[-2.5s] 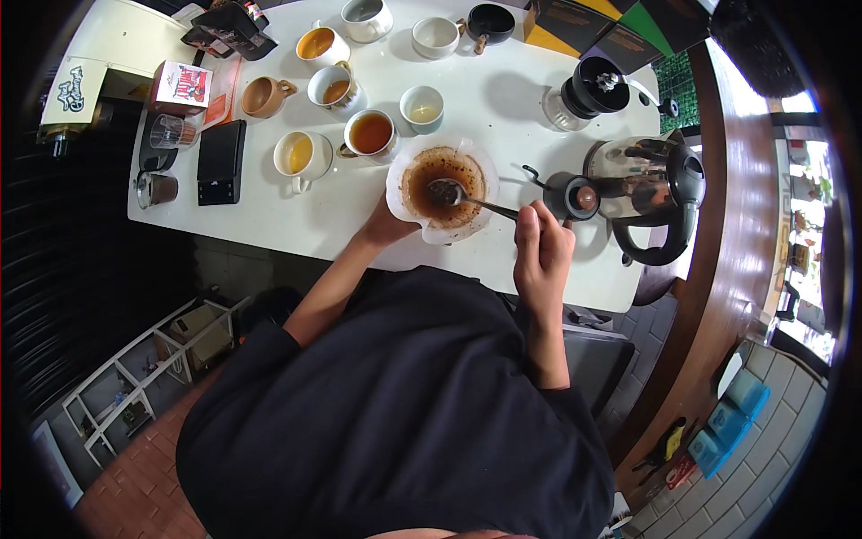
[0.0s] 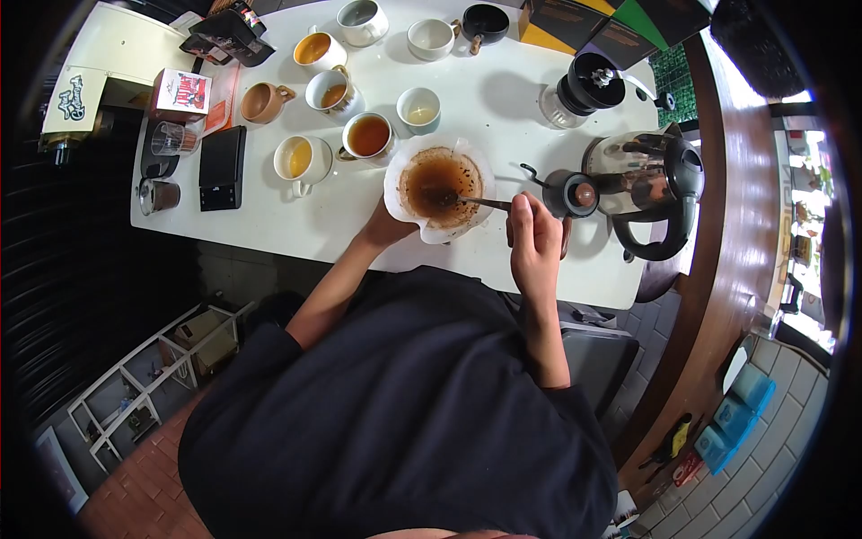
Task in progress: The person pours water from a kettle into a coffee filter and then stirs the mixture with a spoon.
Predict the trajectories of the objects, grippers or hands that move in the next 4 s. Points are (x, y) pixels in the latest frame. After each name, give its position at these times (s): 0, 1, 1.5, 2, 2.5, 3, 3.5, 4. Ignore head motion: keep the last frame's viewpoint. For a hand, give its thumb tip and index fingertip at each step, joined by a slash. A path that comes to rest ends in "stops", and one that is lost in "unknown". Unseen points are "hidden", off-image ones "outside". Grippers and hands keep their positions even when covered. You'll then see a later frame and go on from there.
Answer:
metal spoon: (482, 202) (478, 203) (475, 201) (482, 205) (483, 201) (464, 193) (457, 205) (458, 208)
right hand: (519, 194)/(514, 226) (518, 204)/(515, 227) (516, 202)/(513, 225) (512, 211)/(518, 234) (498, 222)/(511, 236) (475, 215)/(484, 203) (471, 224)/(473, 203) (472, 229)/(472, 209)

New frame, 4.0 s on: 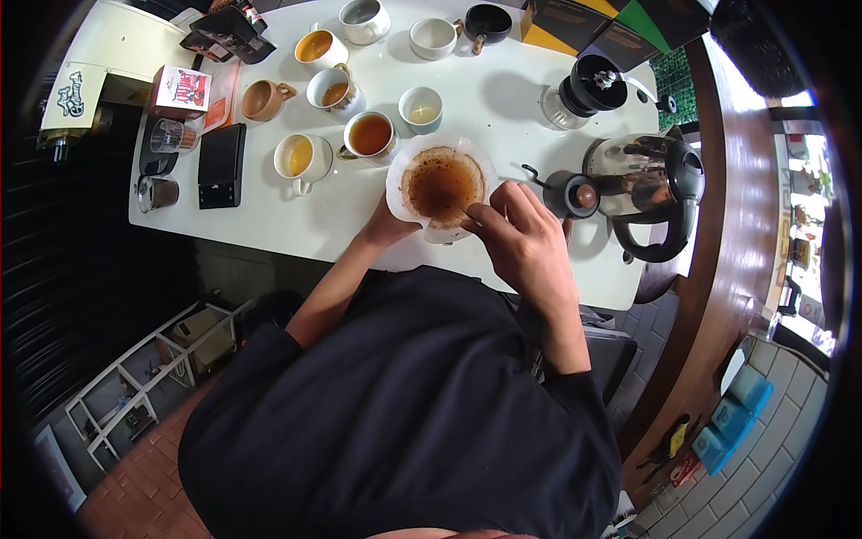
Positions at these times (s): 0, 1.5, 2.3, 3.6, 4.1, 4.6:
metal spoon: (461, 209) (478, 217) (487, 196) (479, 196) stops
right hand: (474, 229)/(475, 209) (502, 219)/(506, 218) (535, 186)/(520, 213) (520, 188)/(517, 209) (529, 194)/(524, 211) (526, 182)/(514, 210)

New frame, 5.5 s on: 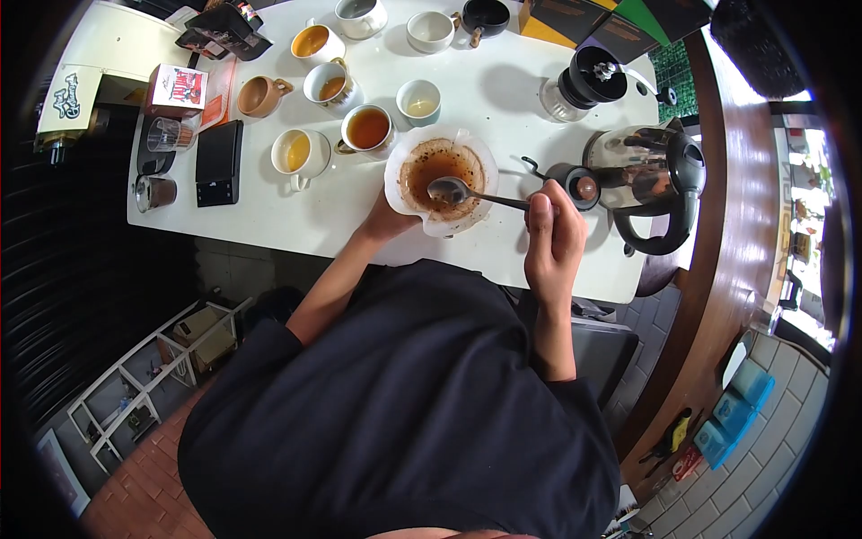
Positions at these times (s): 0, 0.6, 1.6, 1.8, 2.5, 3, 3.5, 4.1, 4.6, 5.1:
metal spoon: (486, 197) (483, 191) (501, 200) (508, 199) (488, 190) (499, 196) (496, 188) (485, 187) (497, 200) (498, 213)
right hand: (534, 194)/(532, 216) (526, 180)/(521, 206) (553, 183)/(546, 212) (559, 191)/(555, 210) (528, 176)/(526, 202) (551, 178)/(542, 209) (545, 174)/(534, 202) (530, 170)/(523, 200) (551, 182)/(541, 213) (551, 198)/(545, 223)

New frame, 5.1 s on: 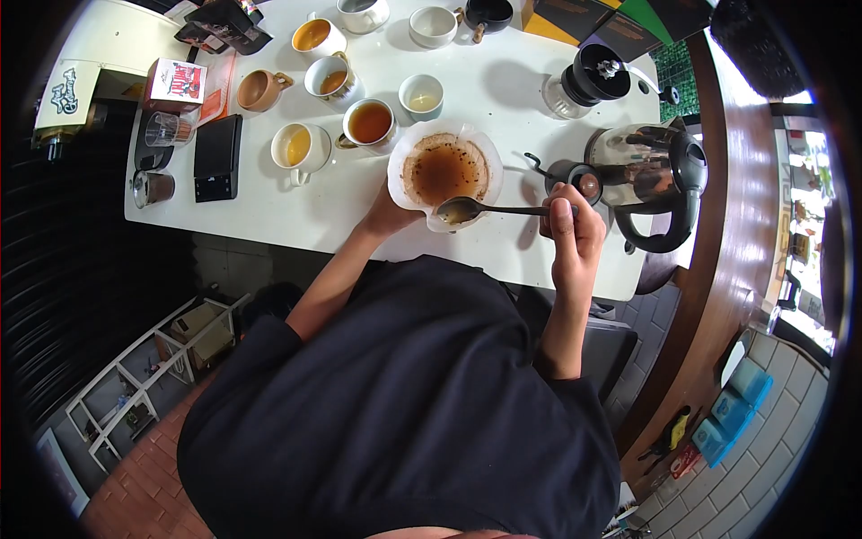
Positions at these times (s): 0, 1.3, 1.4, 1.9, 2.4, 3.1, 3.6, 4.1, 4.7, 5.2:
metal spoon: (502, 209) (493, 183) (492, 183) (500, 192) (502, 208) (489, 182) (501, 190) (506, 206) (490, 181) (497, 191)
right hand: (557, 195)/(550, 220) (538, 169)/(530, 194) (538, 168)/(530, 194) (553, 174)/(544, 205) (555, 196)/(552, 220) (532, 167)/(529, 194) (554, 171)/(543, 200) (563, 190)/(555, 216) (533, 165)/(530, 192) (547, 171)/(536, 201)

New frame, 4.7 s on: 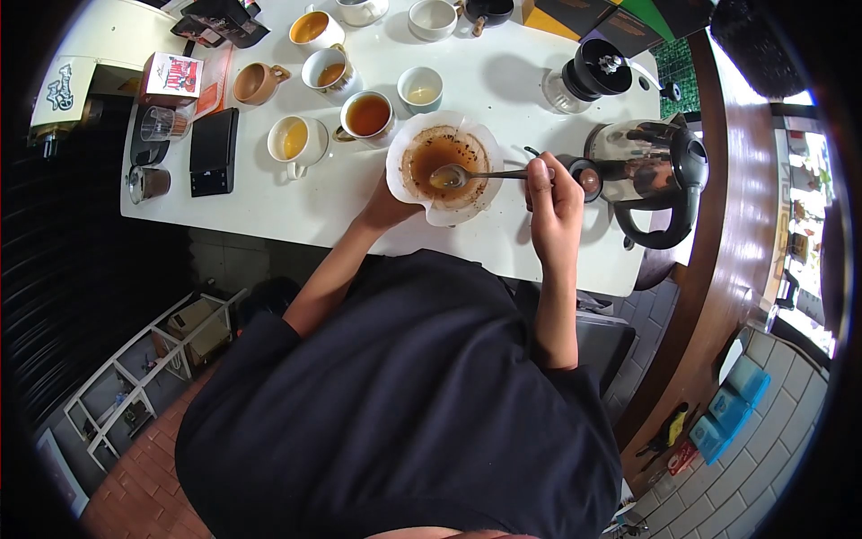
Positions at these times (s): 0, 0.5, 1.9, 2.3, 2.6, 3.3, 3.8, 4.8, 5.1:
metal spoon: (490, 174) (497, 184) (495, 176) (499, 197) (499, 200) (493, 182) (489, 170) (500, 185) (508, 198)
right hand: (534, 158)/(531, 186) (549, 165)/(537, 195) (549, 158)/(538, 190) (556, 177)/(545, 209) (555, 184)/(549, 211) unknown

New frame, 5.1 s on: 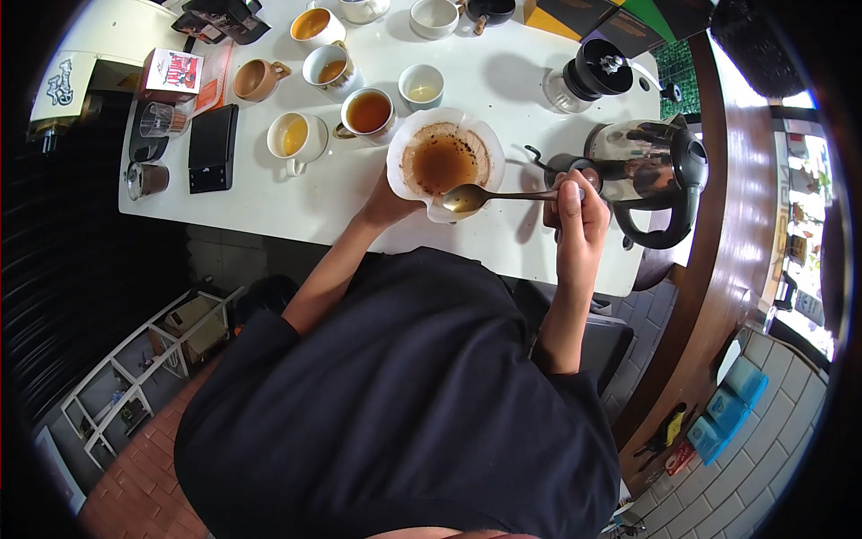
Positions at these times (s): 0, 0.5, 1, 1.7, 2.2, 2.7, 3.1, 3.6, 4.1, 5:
metal spoon: (509, 195) (505, 180) (500, 181) (457, 184) (459, 188) (470, 182) (477, 180) (441, 178) (436, 170) (448, 178)
left hand: (453, 202)/(435, 132) (448, 201)/(437, 141) (450, 203)/(440, 141) (449, 205)/(446, 148) (446, 205)/(440, 147) (450, 206)/(445, 146) (451, 206)/(450, 151) (455, 204)/(454, 153) (455, 203)/(455, 152) (446, 205)/(456, 159)
right hand: (569, 176)/(557, 208) (558, 169)/(547, 198) (527, 181)/(533, 197) (470, 211)/(477, 199) (483, 193)/(490, 198) (524, 177)/(507, 196) (534, 187)/(516, 200) (446, 201)/(462, 187) (450, 199)/(452, 188) (468, 200)/(460, 188)

